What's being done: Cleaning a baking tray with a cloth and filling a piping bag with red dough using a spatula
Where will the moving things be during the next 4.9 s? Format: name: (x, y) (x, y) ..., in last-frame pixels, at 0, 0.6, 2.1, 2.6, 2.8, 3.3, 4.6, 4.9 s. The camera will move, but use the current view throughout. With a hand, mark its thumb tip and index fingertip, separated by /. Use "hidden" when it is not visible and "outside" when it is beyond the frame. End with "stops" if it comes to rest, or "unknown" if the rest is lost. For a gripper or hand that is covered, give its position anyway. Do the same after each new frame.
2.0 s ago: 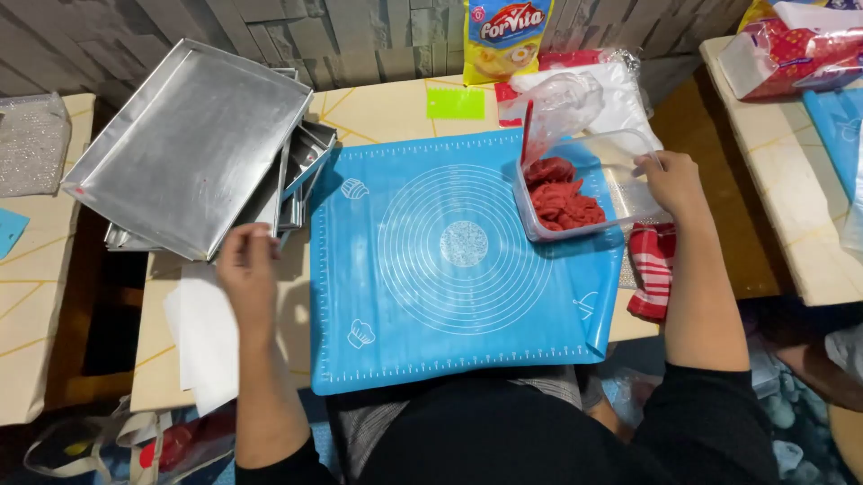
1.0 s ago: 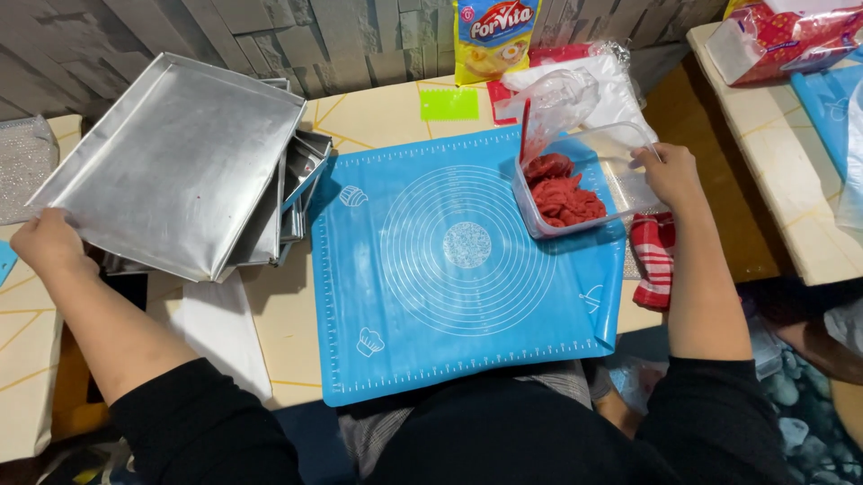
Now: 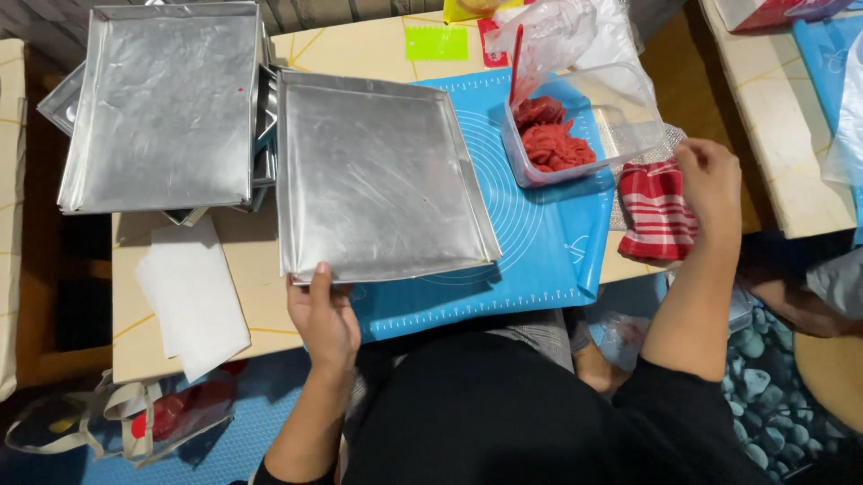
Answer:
metal baking tray: (380, 178) (421, 218) (426, 219) (428, 217) (426, 220) (431, 219) (415, 205) (414, 165)
red and white checked cloth: (657, 212) (648, 202) (394, 190) (404, 139) (363, 178) (422, 194) (423, 149) (389, 243)
left hand: (323, 265)/(305, 250) (386, 312)/(360, 287) (335, 199)/(326, 188) (332, 200)/(326, 185) (334, 206)/(326, 185) (332, 197)/(328, 184) (345, 179)/(338, 167) (339, 165)/(334, 146)
right hand: (683, 148)/(677, 147) (613, 214)/(677, 173) (417, 210)/(387, 184) (415, 155)/(392, 136) (368, 189)/(345, 178) (430, 206)/(409, 184) (445, 166)/(417, 139) (382, 273)/(365, 253)

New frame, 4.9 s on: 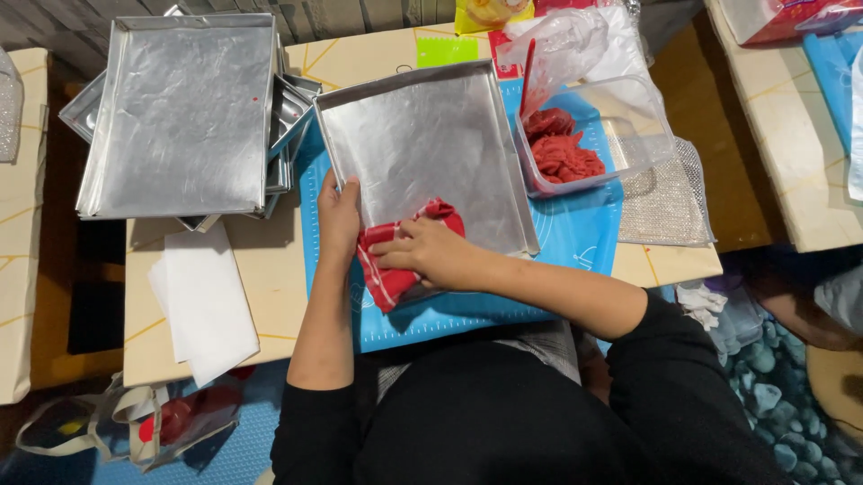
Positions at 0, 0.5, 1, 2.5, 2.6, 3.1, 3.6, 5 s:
metal baking tray: (426, 178) (386, 154) (407, 152) (392, 123) (390, 120) (396, 116) (393, 115) (371, 126)
red and white checked cloth: (402, 256) (473, 245) (406, 138) (432, 229) (426, 226) (418, 255) (424, 250) (470, 200)
left hand: (353, 177)/(347, 158) (314, 166)/(304, 146) (330, 156)/(328, 138) (328, 167)/(320, 145) (326, 168)/(318, 143) (366, 197)/(357, 185) (361, 197)/(355, 189) (347, 209)/(340, 198)
right hand: (394, 285)/(377, 264) (481, 263)/(458, 251) (450, 164)/(395, 138) (435, 235)/(425, 232) (442, 246)/(426, 221) (406, 255)/(398, 255) (404, 249)/(397, 245) (472, 196)/(471, 194)

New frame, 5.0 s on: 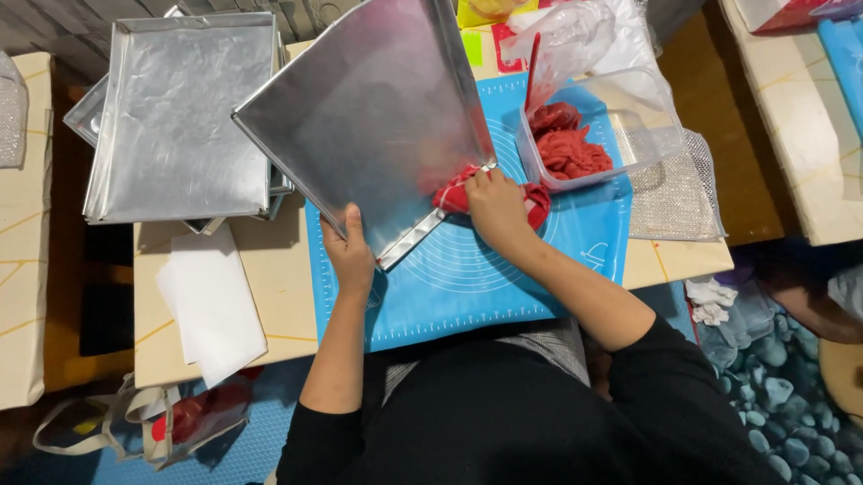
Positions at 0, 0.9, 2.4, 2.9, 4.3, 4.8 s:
metal baking tray: (374, 124) (316, 113) (384, 97) (381, 100) (370, 110) (349, 126)
red and white checked cloth: (475, 197) (446, 199) (530, 230) stops
left hand: (351, 208)/(344, 197) (313, 201)/(308, 193) (341, 134)/(327, 113) (336, 141)/(324, 118) (342, 165)/(332, 144) (319, 181)/(304, 163)
right hand: (477, 192)/(475, 190) (452, 214)/(436, 186) (397, 257)/(393, 254) (389, 247)/(382, 249) (430, 189)/(428, 184) (789, 231)/(808, 249)

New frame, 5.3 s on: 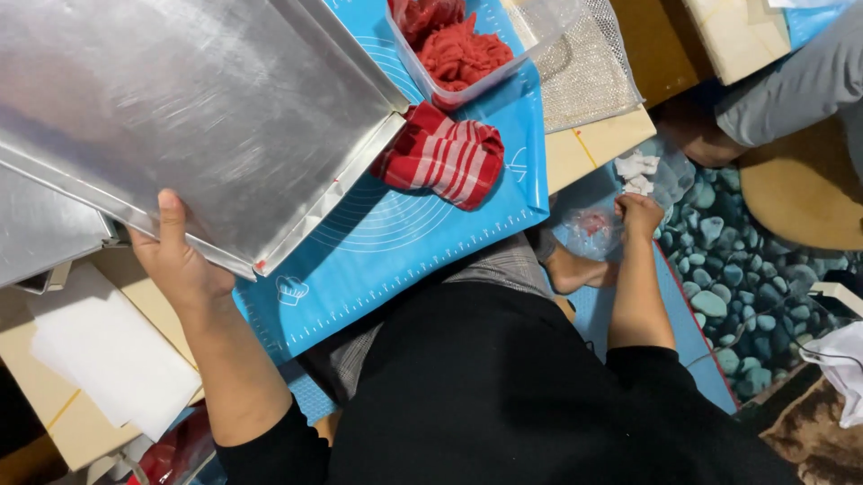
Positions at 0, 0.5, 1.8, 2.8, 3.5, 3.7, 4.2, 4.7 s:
metal baking tray: (196, 115) (215, 125) (195, 111) (313, 203) (334, 199) stops
red and white checked cloth: (442, 156) (442, 156) (359, 182) (652, 65) (453, 178) (476, 172) (507, 145) (505, 153)
left hand: (166, 195)/(143, 179) (187, 197)/(166, 183) (234, 197)/(209, 184) (277, 272)/(268, 257) (270, 271)/(243, 240) (271, 272)/(242, 238) (388, 212)/(374, 176) (389, 214)/(381, 184)
right hand: (618, 196)/(619, 194) (622, 229)/(624, 225) (374, 217)/(354, 201) (650, 78)/(656, 46) (475, 206)/(455, 175) (502, 196)/(478, 174) (525, 175)/(510, 146) (600, 133)/(607, 126)

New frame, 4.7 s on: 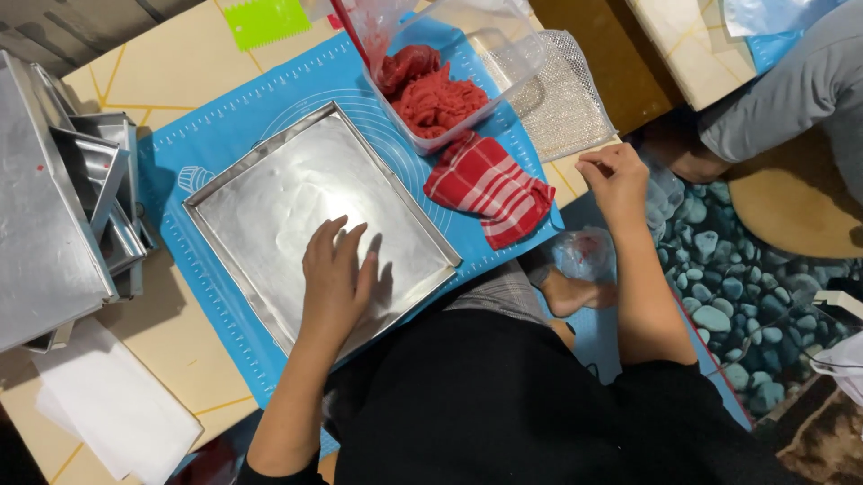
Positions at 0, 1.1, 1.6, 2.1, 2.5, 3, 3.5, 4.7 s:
metal baking tray: (321, 232) (321, 232) (321, 232) (321, 232) (321, 232) (333, 242) (353, 232) (350, 233)
red and white checked cloth: (488, 187) (465, 185) (541, 137) (540, 153) stops
clear plastic container of red dough: (456, 75) (456, 75) (456, 75) (451, 69) (430, 78) stops
clear piping bag with red dough: (391, 32) (391, 32) (391, 32) (391, 32) (391, 32) (347, 2) outside (395, 179)
left hand: (372, 257)/(363, 228) (215, 328)/(210, 314) (230, 323)/(227, 310) (234, 323)/(228, 310) (234, 320)/(228, 310) (242, 263)/(236, 271) (284, 288)/(253, 277) (344, 161)/(328, 157)
right hand: (578, 164)/(584, 157) (479, 227)/(471, 164) (531, 170)/(554, 115) (543, 44)/(521, 65) (545, 26)/outside (363, 62)/(383, 47) outside (443, 159)/(422, 155)

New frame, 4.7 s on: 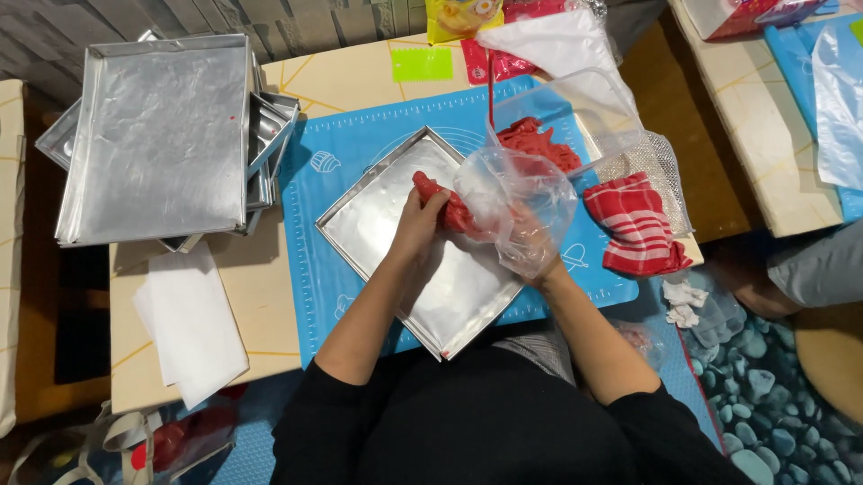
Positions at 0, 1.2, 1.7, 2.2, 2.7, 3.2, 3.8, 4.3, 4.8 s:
clear piping bag with red dough: (496, 209) (462, 272) (467, 283) stops
red spatula: (491, 92) (491, 92) (582, 108) (558, 127) (579, 131) (572, 135) (571, 134) (561, 135) (577, 160)
left hand: (453, 186)/(436, 181) (451, 270)/(459, 271) (514, 148)/(490, 127) (503, 147)/(496, 120) (505, 147)/(501, 127) (521, 139)/(504, 98) (541, 198)/(519, 119) (535, 200)/(515, 117) (537, 202)/(513, 124)
right hand: (535, 208)/(518, 200) (503, 147)/(506, 150) (579, 117)/(567, 114) (553, 132)/(532, 134) (580, 137)/(555, 131) (566, 138)/(542, 138) (566, 136)/(557, 135) (532, 148)/(524, 152) (551, 177)/(542, 178)

